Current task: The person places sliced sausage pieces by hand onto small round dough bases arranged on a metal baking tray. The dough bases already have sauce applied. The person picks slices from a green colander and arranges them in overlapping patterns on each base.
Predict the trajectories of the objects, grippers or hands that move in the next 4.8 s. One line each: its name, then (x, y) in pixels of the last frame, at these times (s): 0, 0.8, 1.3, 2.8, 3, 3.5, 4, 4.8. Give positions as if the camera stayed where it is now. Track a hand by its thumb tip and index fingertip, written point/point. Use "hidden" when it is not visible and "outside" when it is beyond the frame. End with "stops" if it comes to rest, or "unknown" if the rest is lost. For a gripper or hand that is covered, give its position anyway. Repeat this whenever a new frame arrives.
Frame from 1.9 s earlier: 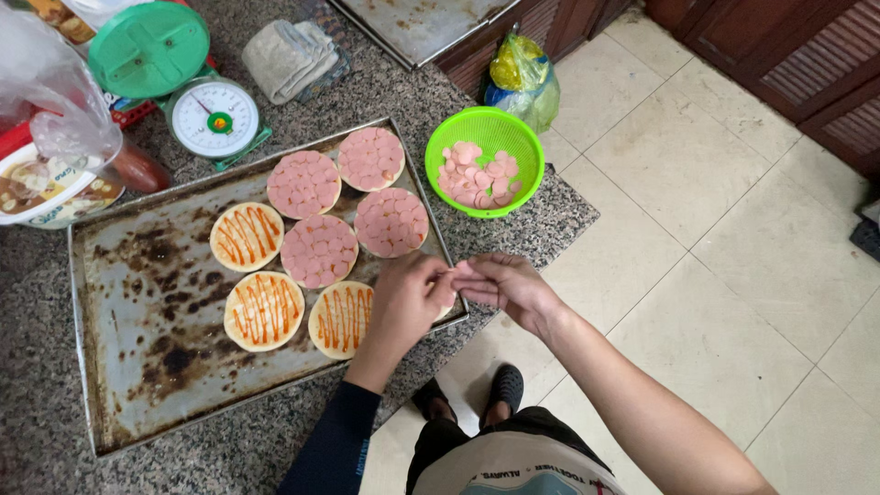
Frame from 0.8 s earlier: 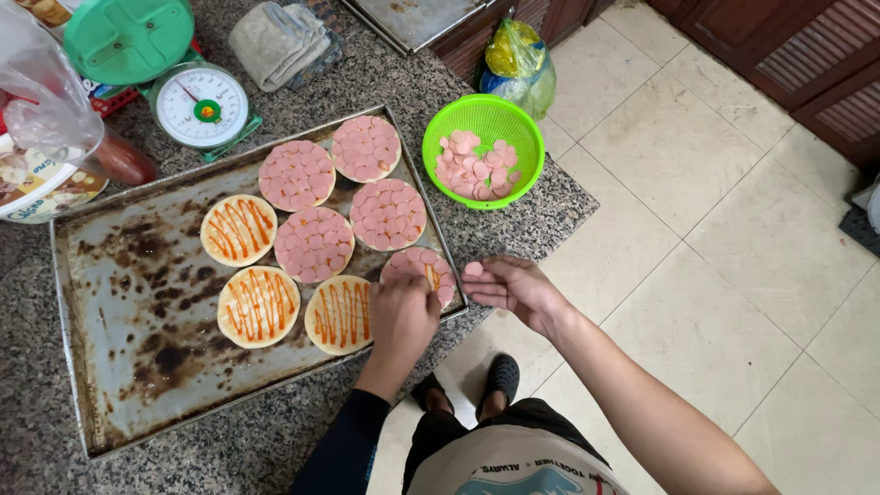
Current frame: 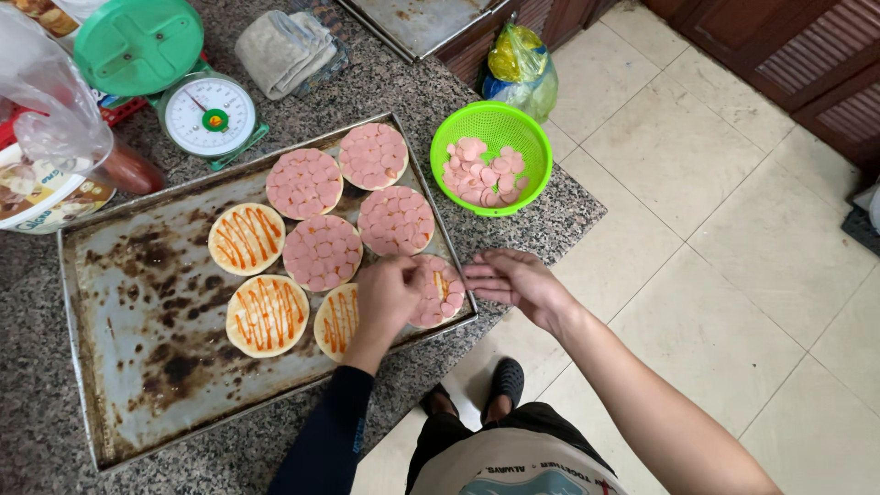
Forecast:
handful of sausage slices: hidden hidden hidden (515, 160) (495, 182) (488, 232) (497, 261) (477, 271)
left hand: (427, 264)/(420, 263) (430, 241)/(423, 240) (490, 170)/(487, 142) (509, 154)/(509, 143) (484, 181)/(487, 172) (414, 239)/(410, 240) (440, 279)/(433, 280) (470, 266)/(465, 266)
right hand: (491, 253)/(475, 259) (542, 233)/(525, 235) (601, 169)/(582, 171) (526, 156)/(510, 158) (508, 175)/(492, 177) (496, 227)/(485, 223) (504, 258)/(494, 254) (484, 258)/(474, 262)

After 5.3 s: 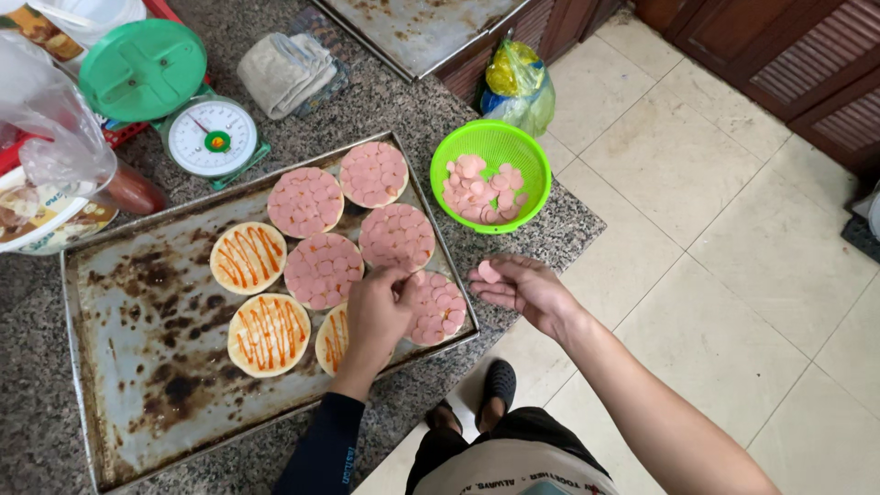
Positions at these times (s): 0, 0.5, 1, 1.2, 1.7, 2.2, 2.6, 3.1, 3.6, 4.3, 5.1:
handful of sausage slices: (488, 272) (483, 278) (494, 267) (495, 260) (407, 294) (366, 326) (406, 309) (409, 312) (376, 303) (352, 322) hidden
left hand: (415, 277)/(411, 273) (443, 309)/(434, 308) (391, 284)/(383, 288) (364, 300)/(358, 294) (377, 318)/(373, 308) (321, 328)/(314, 325) (326, 321)/(325, 318) (337, 310)/(329, 310) (223, 286)/(275, 244) (333, 322)/(324, 325) (342, 330)/(332, 331)
right hand: (496, 262)/(484, 260) (488, 276)/(481, 271) (506, 264)/(491, 258) (505, 258)/(490, 251) (414, 294)/(406, 290) (369, 314)/(361, 310) (407, 306)/(404, 303) (414, 312)/(406, 307) (391, 304)/(377, 296) (380, 315)/(362, 317) (417, 302)/(401, 306)

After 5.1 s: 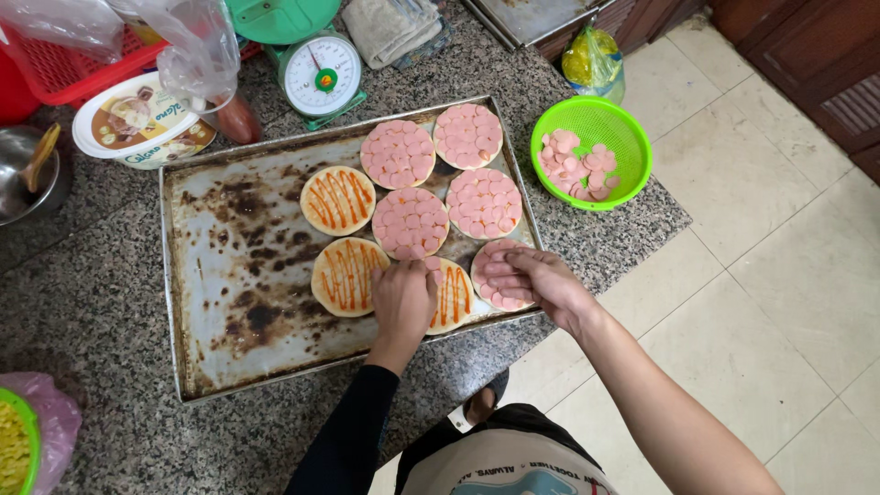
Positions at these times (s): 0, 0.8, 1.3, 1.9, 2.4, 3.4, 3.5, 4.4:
handful of sausage slices: hidden hidden hidden (621, 147) (583, 170) (472, 281) (478, 285) (504, 287)
left hand: (432, 272)/(422, 273) (468, 193)/(460, 195) (563, 168)/(558, 163) (565, 169)/(561, 162) (565, 186)/(562, 175) (459, 294)/(461, 282) (443, 289)/(436, 287) (440, 291)/(431, 295)
right hand: (512, 256)/(493, 258) (625, 205)/(614, 196) (602, 161)/(608, 149) (620, 146)/(615, 143) (610, 147)/(588, 146) (484, 270)/(470, 259) (494, 274)/(481, 263) (516, 284)/(507, 275)

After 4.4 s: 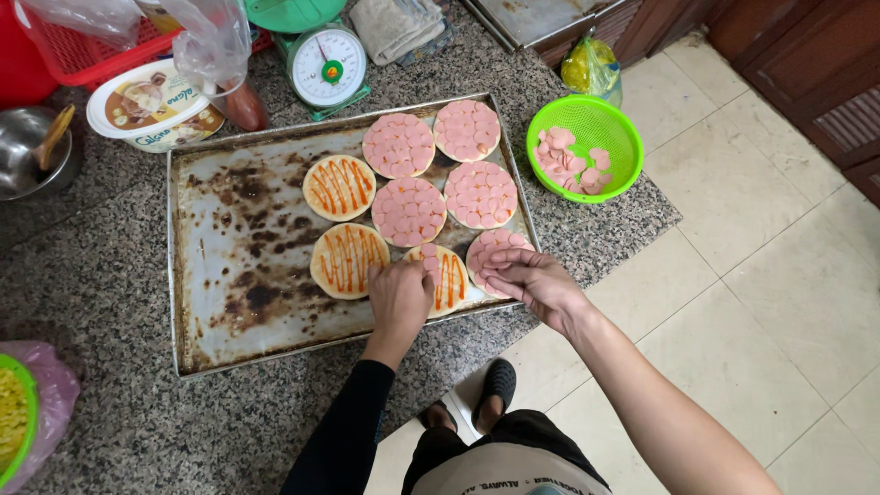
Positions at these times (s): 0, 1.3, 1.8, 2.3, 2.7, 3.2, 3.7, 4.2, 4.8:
handful of sausage slices: (491, 272) (486, 264) (479, 275) (450, 293) hidden hidden hidden hidden hidden
left hand: (428, 276)/(420, 279) (436, 296)/(429, 295) (431, 287)/(421, 288) (445, 291)/(437, 278) (437, 301)/(428, 314) (433, 308)/(422, 311) (447, 240)/(438, 226) (561, 143)/(544, 120) (572, 159)/(558, 143)
right hand: (503, 269)/(494, 260) (491, 263)/(482, 259) (485, 273)/(477, 270) (461, 286)/(449, 286) (481, 273)/(468, 274) (484, 273)/(472, 277) (554, 228)/(537, 226) (613, 159)/(610, 149) (598, 147)/(598, 135)

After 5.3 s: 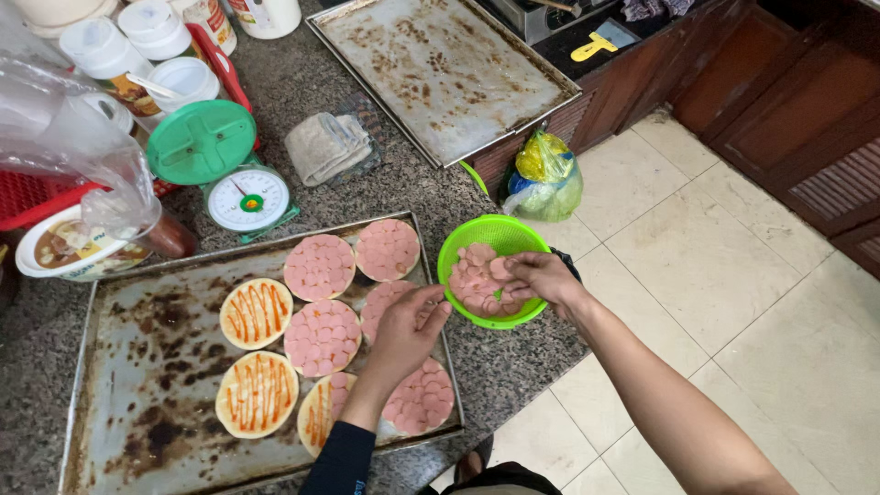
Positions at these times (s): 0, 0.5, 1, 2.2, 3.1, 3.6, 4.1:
handful of sausage slices: (502, 268) (473, 280) (372, 334) (359, 375) (312, 387) (344, 374) (342, 385)
left hand: (449, 307)/(444, 288) (419, 309)/(415, 292) (345, 355)/(338, 347) (291, 397)/(284, 404) (281, 397)/(276, 393) (266, 413)/(264, 413) (280, 413)/(270, 412)
right hand: (509, 264)/(505, 267) (486, 282)/(478, 275) (378, 338)/(372, 325) (361, 374)/(360, 372) (319, 375)/(314, 376) (351, 373)/(345, 370) (346, 384)/(343, 381)

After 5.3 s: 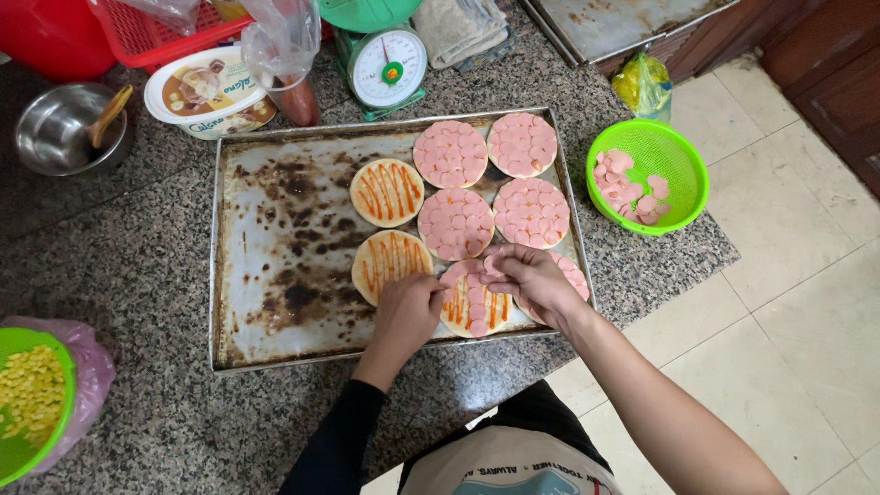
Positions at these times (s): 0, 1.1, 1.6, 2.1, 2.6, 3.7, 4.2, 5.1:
handful of sausage slices: (494, 265) (510, 267) (610, 288) (673, 312) (667, 329) (566, 299) (554, 303) (536, 320)
left hand: (443, 293)/(441, 292) (507, 269)/(494, 205) (635, 297)/(641, 282) (717, 321)/(710, 311) (704, 330)/(693, 324) (575, 298)/(569, 291) (553, 291)/(543, 285) (538, 303)/(524, 302)
right hand: (498, 260)/(487, 257) (528, 256)/(510, 251) (662, 256)/(610, 275) (717, 279)/(662, 296) (690, 300)/(655, 312) (581, 289)/(568, 290) (573, 297)/(559, 292) (549, 292)/(524, 303)

